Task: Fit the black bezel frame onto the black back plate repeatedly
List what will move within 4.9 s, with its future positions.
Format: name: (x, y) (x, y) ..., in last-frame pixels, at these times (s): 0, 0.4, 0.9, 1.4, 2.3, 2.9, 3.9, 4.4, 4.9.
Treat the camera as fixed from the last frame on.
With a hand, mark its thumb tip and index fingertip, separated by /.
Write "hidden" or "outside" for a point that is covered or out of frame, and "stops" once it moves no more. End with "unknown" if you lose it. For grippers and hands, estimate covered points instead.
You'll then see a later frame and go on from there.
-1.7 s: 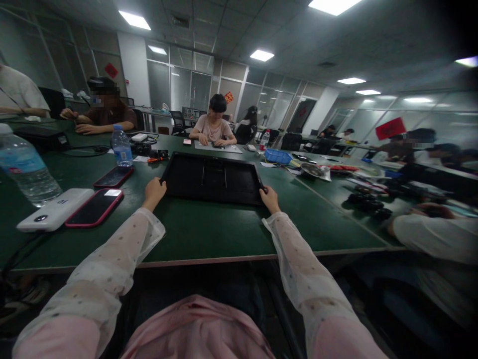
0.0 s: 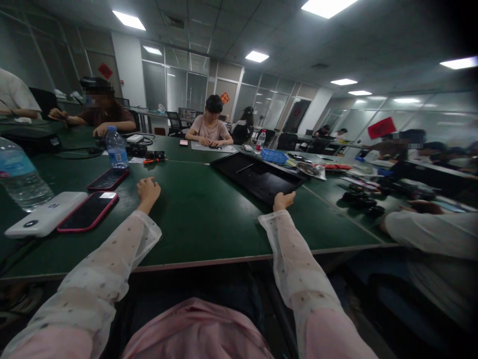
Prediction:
black bezel frame: hidden (290, 182) (291, 178) (254, 164) (208, 178) (209, 184) (214, 165) (197, 131) (199, 136)
black back plate: hidden (290, 184) (291, 185) (291, 185) (291, 185) (291, 185) (291, 185) (290, 182) (251, 178)
left hand: (156, 184)/(153, 180) (156, 184)/(154, 181) (157, 184)/(154, 181) (157, 184)/(154, 181) (161, 181)/(158, 183) (161, 186)/(161, 183) (180, 185)/(176, 182) (170, 171)/(165, 173) (171, 173)/(166, 173)

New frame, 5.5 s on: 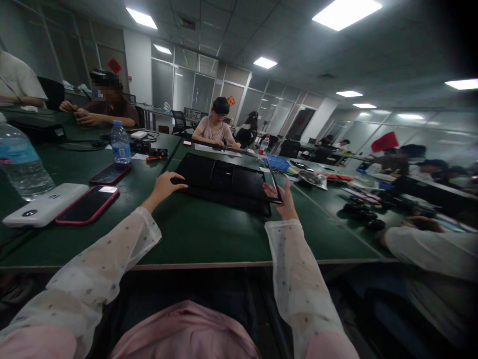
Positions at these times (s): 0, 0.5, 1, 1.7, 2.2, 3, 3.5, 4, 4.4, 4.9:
black bezel frame: (223, 170) (221, 177) (221, 180) (222, 181) (216, 180) stops
left hand: (185, 185)/(182, 180) (186, 191)/(185, 187) (185, 192)/(184, 187) (182, 183)/(178, 184) (166, 183)/(161, 182) (163, 180)/(158, 182) (164, 181)/(158, 182) (167, 178)/(157, 175) (207, 185)/(204, 179) (205, 189)/(204, 182)
right hand: (274, 182)/(272, 186) (266, 194)/(266, 186) (266, 197)/(266, 190) (266, 198)/(267, 191) (262, 200)/(261, 190) (260, 195)/(261, 189) (260, 197)/(261, 191) (264, 193)/(267, 188) (221, 183)/(223, 174) (218, 186)/(220, 182)

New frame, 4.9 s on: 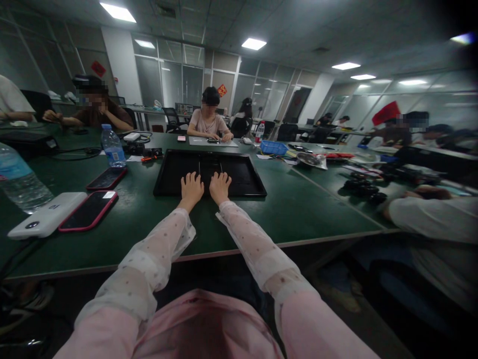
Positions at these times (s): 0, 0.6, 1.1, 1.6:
left hand: (201, 183)/(200, 176) (201, 183)/(202, 178) (193, 183)/(197, 177) (167, 173)/(174, 167)
right hand: (214, 178)/(216, 174) (213, 180)/(212, 181) (217, 180)/(213, 177) (190, 198)/(189, 193)

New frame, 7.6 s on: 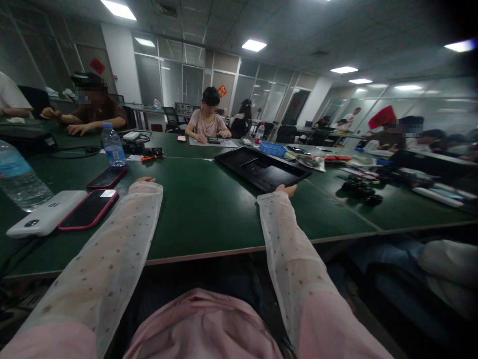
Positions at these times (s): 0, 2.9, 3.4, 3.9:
black bezel frame: (261, 169) (206, 178) stops
black back plate: (261, 170) (291, 177) stops
right hand: (282, 186)/(295, 184) (254, 187)/(254, 183) stops

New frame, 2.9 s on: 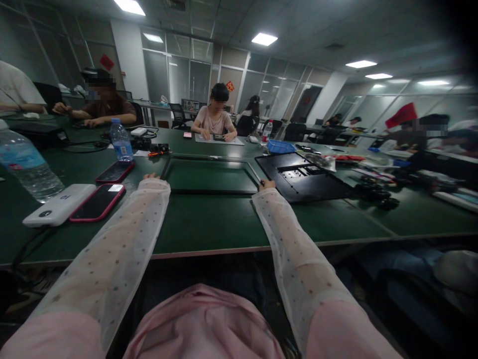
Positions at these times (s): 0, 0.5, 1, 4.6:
black bezel frame: (211, 176) (212, 177) (212, 178) (214, 145)
black back plate: (300, 177) (300, 177) (300, 177) (215, 171)
right hand: (260, 186)/(260, 181) (260, 187)/(259, 182) (260, 184)/(259, 179) (261, 171)/(264, 171)

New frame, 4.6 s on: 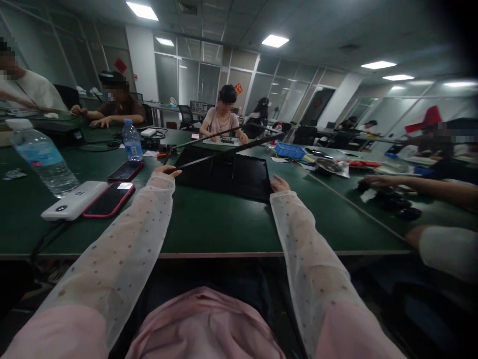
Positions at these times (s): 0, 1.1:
black bezel frame: (223, 147) (222, 169)
left hand: (181, 171)/(177, 169) (186, 185)/(183, 181)

